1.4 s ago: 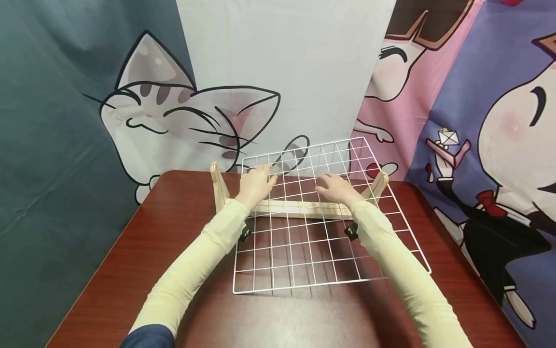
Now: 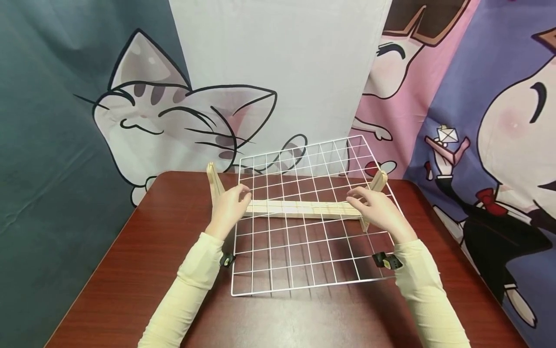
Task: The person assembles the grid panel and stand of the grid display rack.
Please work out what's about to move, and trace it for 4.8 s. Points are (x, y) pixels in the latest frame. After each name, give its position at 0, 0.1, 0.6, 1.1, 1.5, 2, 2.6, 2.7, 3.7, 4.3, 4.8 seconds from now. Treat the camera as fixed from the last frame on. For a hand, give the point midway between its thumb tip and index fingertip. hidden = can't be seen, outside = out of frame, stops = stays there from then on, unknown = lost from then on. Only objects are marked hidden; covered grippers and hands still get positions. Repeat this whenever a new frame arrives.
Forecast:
white wire grid panel: (314, 207) (314, 207) (314, 207) (314, 207) (313, 206) (313, 206) (312, 207) (312, 207) (316, 195) (314, 191) (315, 186)
left hand: (248, 192) (245, 194) (236, 211) (232, 236) (235, 243) (238, 246) (239, 248) (238, 248) (240, 236) (234, 232) (236, 234)
right hand: (348, 197) (355, 197) (383, 200) (401, 216) (410, 221) (407, 233) (412, 235) (413, 236) (418, 232) stops

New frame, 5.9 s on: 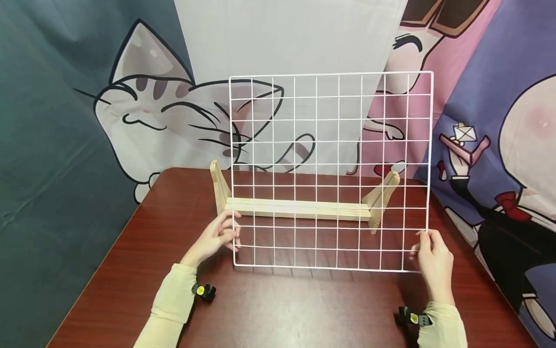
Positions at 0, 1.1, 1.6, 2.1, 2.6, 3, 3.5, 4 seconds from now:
white wire grid panel: (328, 174) (333, 162) (334, 155) (335, 138) (331, 123) (332, 116) (329, 98) (328, 85)
left hand: (238, 227) (230, 211) (226, 201) (217, 186) (208, 169) (206, 155) (199, 137) (198, 122)
right hand: (423, 234) (420, 228) (421, 221) (425, 203) (424, 182) (428, 172) (430, 153) (432, 145)

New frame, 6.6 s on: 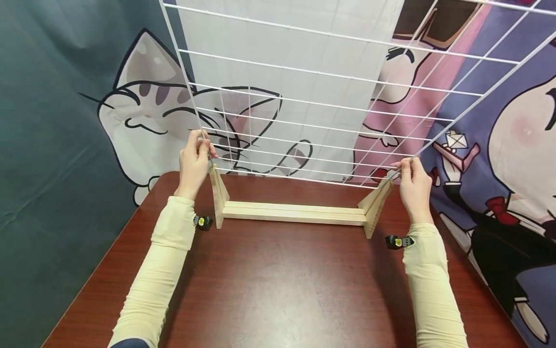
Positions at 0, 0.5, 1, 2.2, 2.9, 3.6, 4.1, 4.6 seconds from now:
white wire grid panel: (321, 106) (316, 104) (311, 114) (310, 122) (310, 124) stops
left hand: (207, 136) (209, 137) (212, 147) (212, 162) (213, 161) (209, 156) stops
right hand: (404, 162) (402, 162) (400, 164) (394, 169) stops

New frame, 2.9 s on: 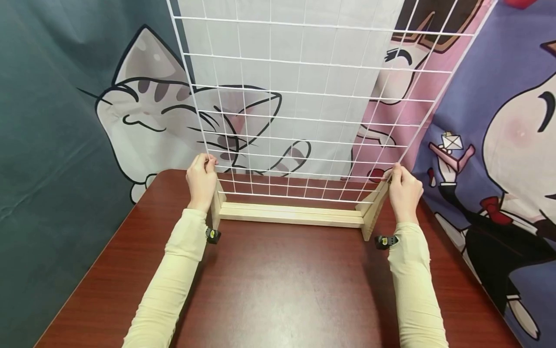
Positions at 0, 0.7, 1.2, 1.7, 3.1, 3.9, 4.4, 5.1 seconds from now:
white wire grid panel: (309, 123) (309, 121) (308, 122) (306, 125) (307, 131) (306, 132) (307, 135) (309, 138)

